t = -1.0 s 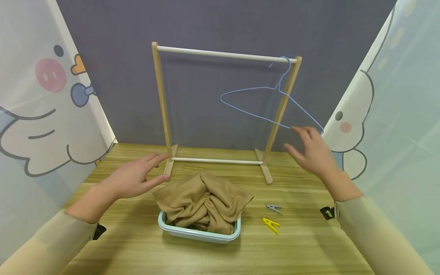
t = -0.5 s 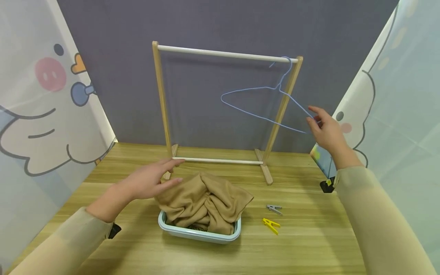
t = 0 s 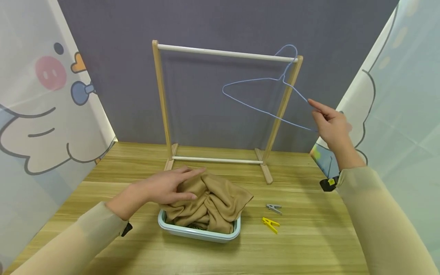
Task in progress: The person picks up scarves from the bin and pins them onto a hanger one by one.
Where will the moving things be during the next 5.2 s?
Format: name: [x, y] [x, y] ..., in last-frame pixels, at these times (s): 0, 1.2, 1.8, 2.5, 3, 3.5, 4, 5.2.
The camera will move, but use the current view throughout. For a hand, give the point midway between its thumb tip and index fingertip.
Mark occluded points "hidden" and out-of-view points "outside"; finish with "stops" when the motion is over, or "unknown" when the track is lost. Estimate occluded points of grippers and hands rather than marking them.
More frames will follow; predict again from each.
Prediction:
light blue wire hanger: [283, 79] [245, 112] [240, 120] [231, 125] [224, 127] [219, 130] [221, 129] [224, 124]
tan fringed scarf: [205, 203] [205, 205] [207, 196] [209, 186] [212, 178] [213, 182] [216, 190] [212, 185]
left hand: [199, 186] [201, 193] [200, 175] [202, 142] [208, 133] [214, 138] [203, 142] [177, 144]
right hand: [316, 103] [282, 133] [275, 141] [265, 148] [258, 149] [256, 152] [259, 150] [263, 148]

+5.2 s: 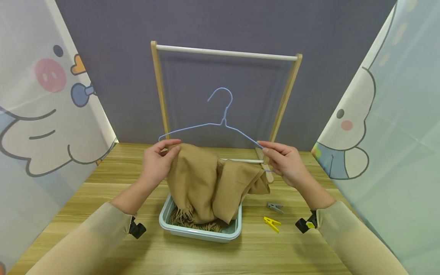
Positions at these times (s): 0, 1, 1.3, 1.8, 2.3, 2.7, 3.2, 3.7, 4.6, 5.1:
light blue wire hanger: [223, 124] [224, 127] [226, 124] [222, 123] [218, 123] [214, 121] [211, 119] [213, 118] stops
left hand: [177, 144] [161, 142] [168, 144] [227, 172] [231, 164] [234, 162] [250, 178] [247, 172] [245, 144] [243, 159]
right hand: [263, 147] [263, 149] [265, 146] [262, 143] [258, 144] [253, 141] [252, 139] [254, 138] stops

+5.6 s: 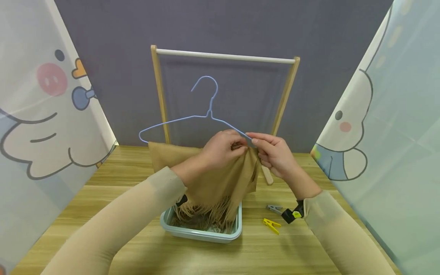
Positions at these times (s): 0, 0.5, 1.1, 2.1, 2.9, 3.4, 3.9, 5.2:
light blue wire hanger: [209, 115] [213, 111] [217, 109] [229, 110] [228, 111] stops
left hand: [247, 148] [231, 159] [205, 149] [170, 152] [172, 156] [169, 152] [178, 154] [159, 142]
right hand: [252, 137] [258, 131] [264, 129] [271, 131] stops

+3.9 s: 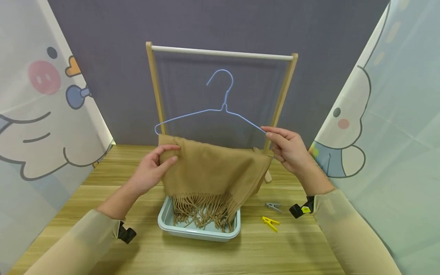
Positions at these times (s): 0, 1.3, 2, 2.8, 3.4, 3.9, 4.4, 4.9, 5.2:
light blue wire hanger: [224, 110] [225, 112] [223, 117] [223, 116] [219, 106] [219, 95] [222, 104] [225, 107] [226, 108]
tan fringed scarf: [210, 176] [209, 176] [208, 181] [207, 180] [207, 175] [211, 163] [212, 169] stops
gray clothespin: [273, 206] [273, 206] [273, 206] [273, 206] [273, 206] [273, 206] [273, 206] [272, 201] [265, 181]
left hand: [174, 153] [155, 141] [174, 128] [177, 127] [171, 116] [172, 109] [176, 118] [179, 119] [181, 121]
right hand: [267, 131] [268, 131] [266, 133] [265, 132] [273, 129] [277, 173] [279, 209] [279, 206] [273, 184]

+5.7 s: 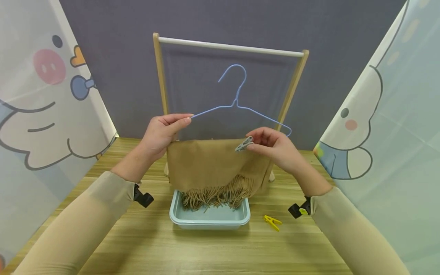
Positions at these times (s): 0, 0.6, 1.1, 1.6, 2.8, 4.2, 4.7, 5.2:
gray clothespin: [244, 144] [214, 132] [201, 131] [196, 136] [192, 137] [188, 140] stops
yellow clothespin: [272, 222] [272, 222] [272, 222] [272, 222] [272, 222] [272, 221] [275, 202] [280, 178]
right hand: [249, 144] [215, 129] [201, 125] [193, 129] [238, 148] [278, 229] [282, 206] [280, 175]

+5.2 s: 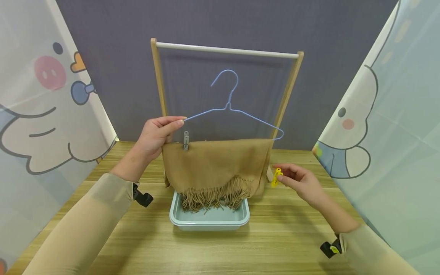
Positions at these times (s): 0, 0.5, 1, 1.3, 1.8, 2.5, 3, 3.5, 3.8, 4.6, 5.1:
yellow clothespin: [276, 177] [277, 145] [271, 139] [268, 138] [266, 140] [264, 142] [263, 141] [264, 143] [263, 144] [267, 146] [268, 147]
right hand: [277, 175] [280, 144] [276, 136] [273, 135] [269, 136] [265, 137] [282, 135] [279, 137] [280, 140] [276, 132] [271, 128]

